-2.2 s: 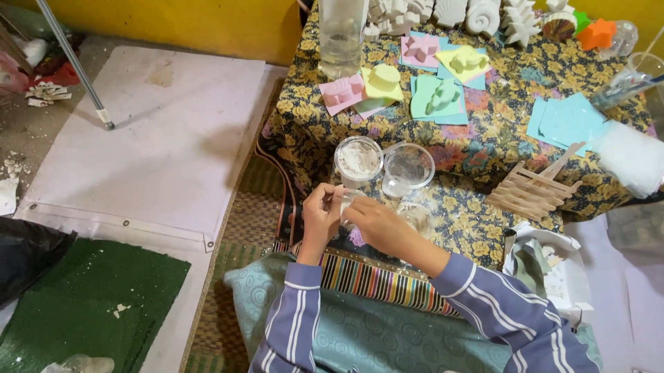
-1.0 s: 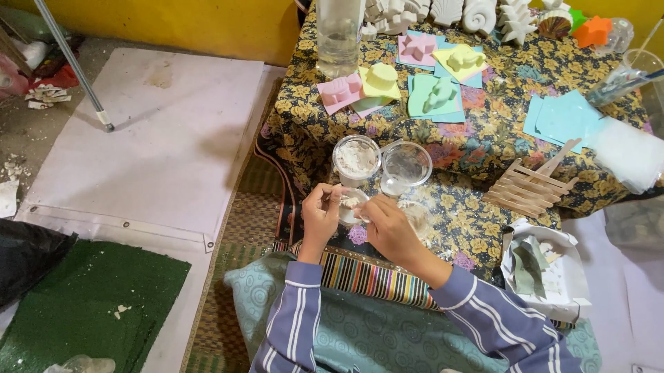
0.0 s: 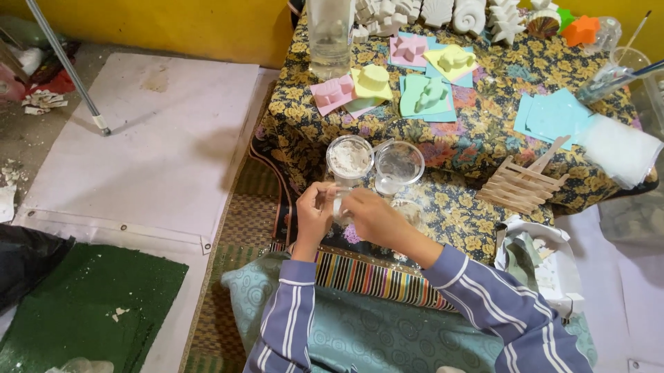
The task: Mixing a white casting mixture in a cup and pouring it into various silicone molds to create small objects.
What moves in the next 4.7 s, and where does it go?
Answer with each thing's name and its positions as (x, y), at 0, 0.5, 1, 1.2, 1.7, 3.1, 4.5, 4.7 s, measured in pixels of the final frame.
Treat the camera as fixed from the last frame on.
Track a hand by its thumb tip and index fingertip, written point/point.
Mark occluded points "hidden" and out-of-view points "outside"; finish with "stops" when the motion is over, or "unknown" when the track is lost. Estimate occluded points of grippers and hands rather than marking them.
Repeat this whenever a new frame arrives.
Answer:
left hand: (332, 185)/(338, 189) (332, 215)/(340, 219) (346, 224)/(349, 229) (347, 231)/(341, 222) (406, 251)/(380, 218) (419, 238)/(401, 209) stops
right hand: (351, 206)/(342, 209) (356, 190)/(358, 190) (356, 224)/(346, 218) (348, 218)/(350, 220) (423, 222)/(420, 219) (409, 217)/(408, 221) (407, 223)/(409, 224) (412, 218)/(414, 220)

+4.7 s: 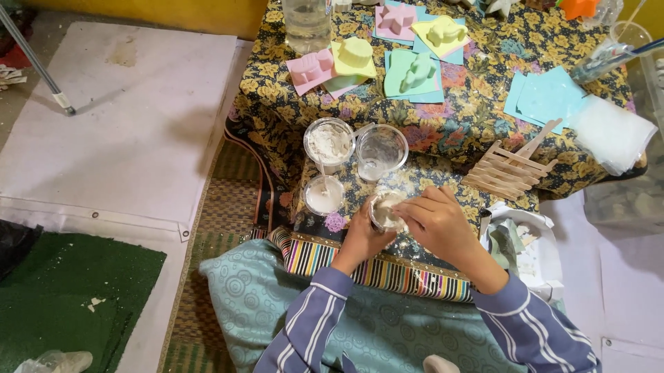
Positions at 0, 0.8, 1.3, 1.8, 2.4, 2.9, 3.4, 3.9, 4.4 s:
left hand: (402, 228)/(383, 194) (393, 231)/(377, 202) (380, 233)/(382, 209) (390, 236)/(384, 208) (394, 232)/(387, 208) (402, 228)/(386, 184) (400, 229)/(392, 189) (408, 230)/(395, 190) (412, 225)/(392, 197)
right hand: (395, 207)/(397, 209) (397, 210)/(393, 209) (403, 210)/(395, 217) (397, 211)/(395, 214) (401, 221)/(403, 223) (405, 208)/(402, 210) (405, 222)/(391, 223) (409, 213)/(405, 217) (404, 214)/(405, 215)

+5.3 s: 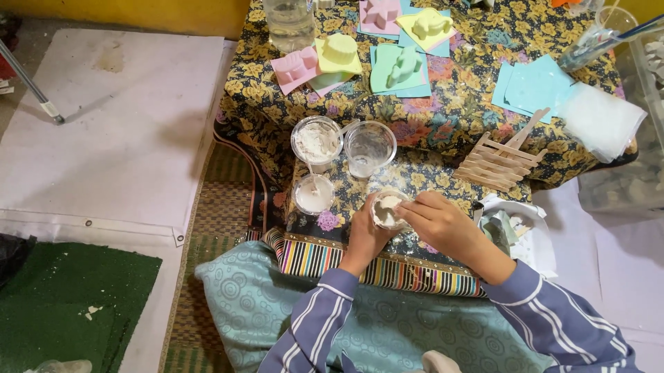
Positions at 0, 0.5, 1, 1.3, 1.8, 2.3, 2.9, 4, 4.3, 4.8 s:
left hand: (407, 222)/(386, 193) (409, 228)/(391, 194) (399, 225)/(386, 197) (394, 229)/(385, 199) (388, 233)/(386, 198) (390, 225)/(389, 198) (394, 220)/(390, 200) (393, 222)/(390, 197) (396, 223)/(390, 196) (397, 227)/(397, 200)
right hand: (403, 212)/(397, 209) (396, 212)/(398, 212) (399, 213)/(398, 211) (398, 212)/(401, 210) (403, 209)/(399, 214) (396, 209)/(398, 209) (405, 218)/(412, 221) (392, 215)/(404, 216) (405, 213)/(416, 220) (398, 215)/(397, 217)

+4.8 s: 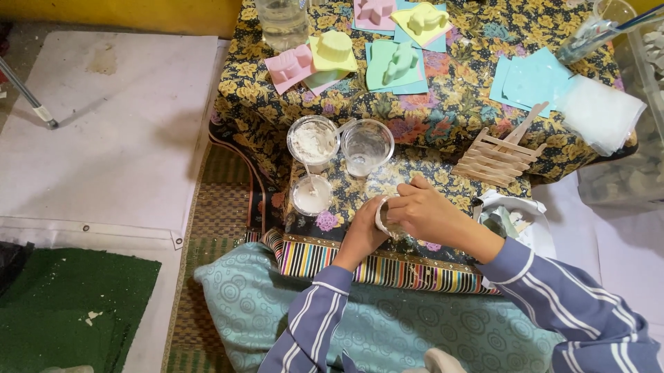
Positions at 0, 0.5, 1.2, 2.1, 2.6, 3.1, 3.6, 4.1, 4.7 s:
left hand: (394, 226)/(393, 199) (400, 227)/(393, 198) (398, 224)/(394, 200) (404, 233)/(388, 198) stops
right hand: (395, 215)/(394, 217) (401, 209)/(399, 212) (399, 219)/(409, 227) (409, 219)/(405, 221) (396, 225)/(408, 228) (402, 231)/(414, 231) (408, 228)/(420, 229) (426, 224)/(427, 224) (422, 228)/(424, 228)

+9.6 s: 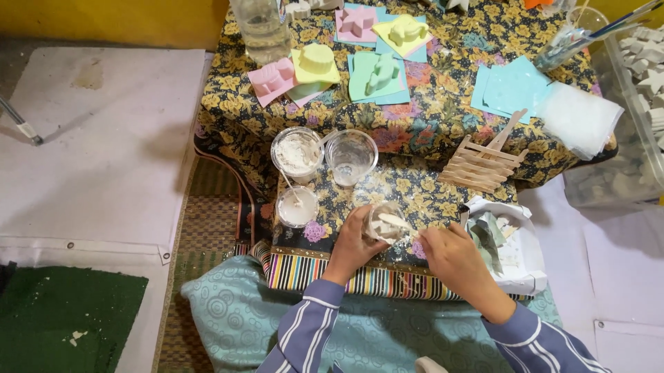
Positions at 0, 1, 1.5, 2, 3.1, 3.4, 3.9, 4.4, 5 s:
wooden stirring stick coated in paste: (399, 224) (391, 221) (385, 222) (378, 220) (380, 229) stops
right hand: (419, 235)/(424, 238) (401, 228)/(403, 225) (405, 225)/(401, 225) (392, 227)/(392, 225) (386, 222)/(389, 225) (396, 223)/(402, 228) (392, 227)/(389, 226) stops

